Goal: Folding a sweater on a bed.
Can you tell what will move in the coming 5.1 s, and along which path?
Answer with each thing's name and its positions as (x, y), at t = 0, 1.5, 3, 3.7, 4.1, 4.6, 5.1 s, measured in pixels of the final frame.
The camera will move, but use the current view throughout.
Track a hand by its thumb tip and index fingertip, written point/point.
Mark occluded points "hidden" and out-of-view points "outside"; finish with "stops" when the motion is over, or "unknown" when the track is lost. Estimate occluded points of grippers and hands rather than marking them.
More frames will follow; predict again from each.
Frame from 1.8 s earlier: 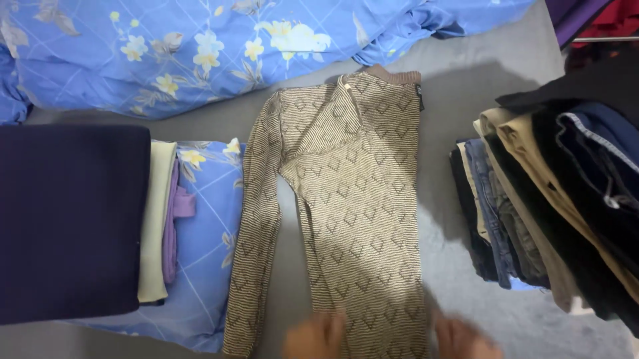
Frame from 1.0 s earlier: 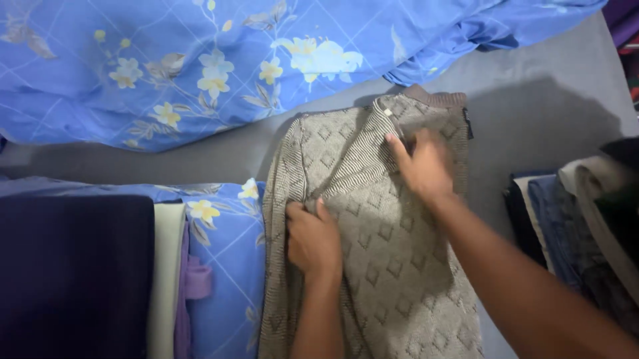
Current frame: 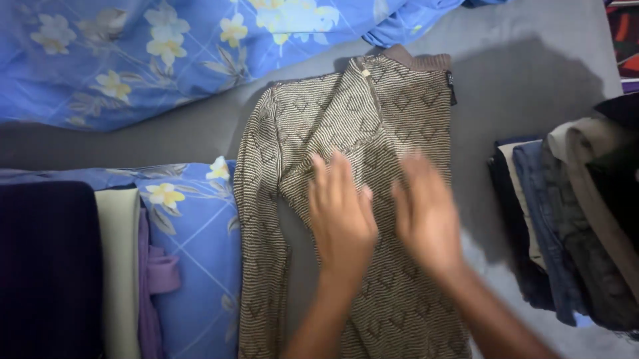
brown patterned knit sweater: (364, 204) (364, 204) (364, 204) (364, 182) (354, 184) (368, 188) (366, 185)
left hand: (365, 191)/(339, 159) outside (352, 163)/(316, 140) (358, 207)/(334, 186) unknown
right hand: (395, 188)/(404, 159) outside (362, 130)/(379, 100) (384, 150)/(376, 152) (325, 110)/(329, 111) (365, 138)/(377, 139) (407, 188)/(394, 216)

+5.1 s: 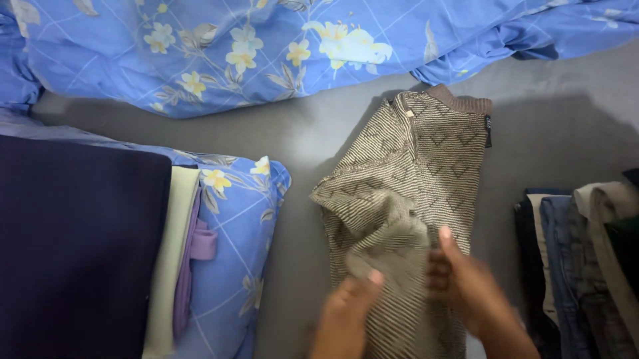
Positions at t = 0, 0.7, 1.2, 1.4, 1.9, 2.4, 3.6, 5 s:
brown patterned knit sweater: (399, 214) (399, 222) (400, 223) (392, 225) (401, 224) (395, 238) (388, 262) (388, 263)
left hand: (376, 277)/(381, 292) (332, 198)/(339, 214) (347, 208)/(343, 224) (340, 205)/(337, 228) (362, 246)/(359, 256) (387, 315)/(381, 317) outside outside
right hand: (442, 228)/(424, 251) (419, 160)/(413, 164) (407, 143)/(418, 153) (424, 152)/(422, 170) (447, 236)/(436, 246) (448, 317)/(442, 325) outside outside

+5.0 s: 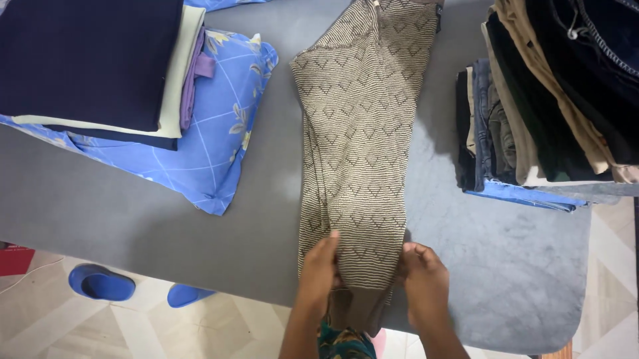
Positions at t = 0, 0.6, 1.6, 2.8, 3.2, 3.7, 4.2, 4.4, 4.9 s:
left hand: (341, 236)/(339, 237) (365, 279)/(367, 275) (347, 236)/(341, 229) (320, 159)/(319, 162) (309, 138)/(301, 143) (335, 227)/(331, 231) (345, 268)/(320, 266) (338, 269)/(331, 267) (318, 235)/(298, 222)
right hand: (408, 247)/(400, 247) (383, 266)/(390, 268) (395, 214)/(390, 221) (393, 166)/(391, 183) (382, 138)/(384, 151) (382, 251)/(376, 254) (373, 276)/(395, 275) (369, 287)/(377, 285) (385, 247)/(404, 235)

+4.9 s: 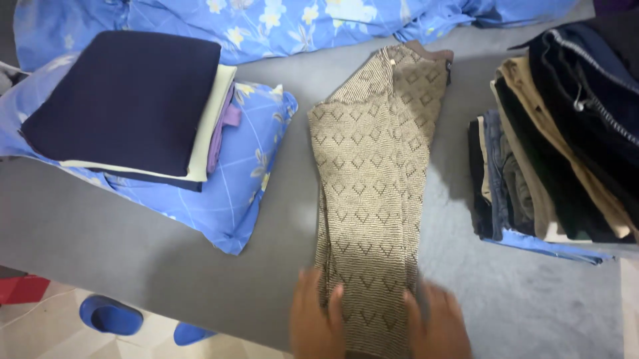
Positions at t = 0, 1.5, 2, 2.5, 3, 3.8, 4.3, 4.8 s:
brown patterned knit sweater: (371, 189) (379, 177) (379, 177) (378, 181) (377, 175) (379, 188) (376, 189) (373, 177)
left hand: (338, 288)/(317, 272) (342, 229)/(356, 211) (328, 252)/(363, 245) (341, 209)/(355, 210) (348, 226)/(353, 240) (352, 204)/(348, 204) (325, 243)/(315, 251) (352, 214)/(349, 174)
right hand: (406, 300)/(426, 288) (403, 206)/(382, 180) (404, 276)/(375, 255) (411, 234)/(397, 218) (407, 218)/(408, 224) (418, 202)/(423, 222) (424, 246)/(432, 253) (407, 205)/(422, 177)

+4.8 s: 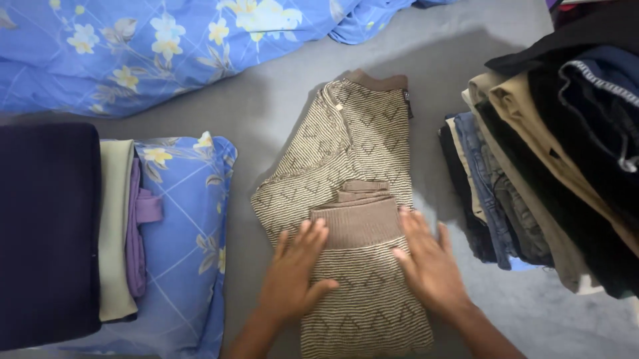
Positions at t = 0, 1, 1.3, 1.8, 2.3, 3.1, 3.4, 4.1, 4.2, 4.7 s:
brown patterned knit sweater: (349, 219) (349, 219) (353, 220) (384, 207) (364, 207) (367, 203) (362, 199) (360, 208) stops
left hand: (338, 285)/(321, 229) (288, 266)/(310, 242) (313, 259)/(336, 238) (317, 234)/(330, 215) (319, 227)/(327, 229) (257, 243)/(230, 259) (297, 244)/(259, 262) (376, 196)/(352, 166) stops
right hand: (397, 251)/(405, 213) (416, 244)/(386, 226) (411, 244)/(375, 220) (404, 232)/(397, 217) (419, 210)/(418, 229) (463, 235)/(446, 246) (442, 221)/(439, 235) (380, 188)/(403, 152) (379, 185)/(401, 151) (407, 247)/(429, 214)

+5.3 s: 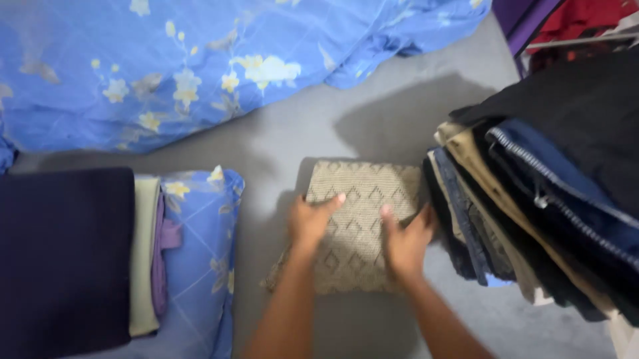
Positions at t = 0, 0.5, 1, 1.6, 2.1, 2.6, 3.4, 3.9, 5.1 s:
brown patterned knit sweater: (357, 227) (351, 201) (326, 252) (329, 258) (324, 261) (324, 261) (336, 261) (332, 264) (336, 243)
left hand: (341, 193)/(309, 189) (313, 221)/(312, 187) (280, 320)/(283, 298) (323, 316)/(279, 309) (323, 267)/(286, 251) (328, 267)/(288, 253) (297, 191)/(280, 184) (318, 279)/(274, 280) (341, 275)/(333, 245)
right hand: (384, 210)/(430, 204) (389, 220)/(404, 177) (409, 296)/(395, 280) (381, 293)/(395, 285) (334, 272)/(360, 240) (320, 228)/(329, 203) (365, 185)/(376, 194) (380, 282)/(409, 259) (370, 257)/(372, 224)

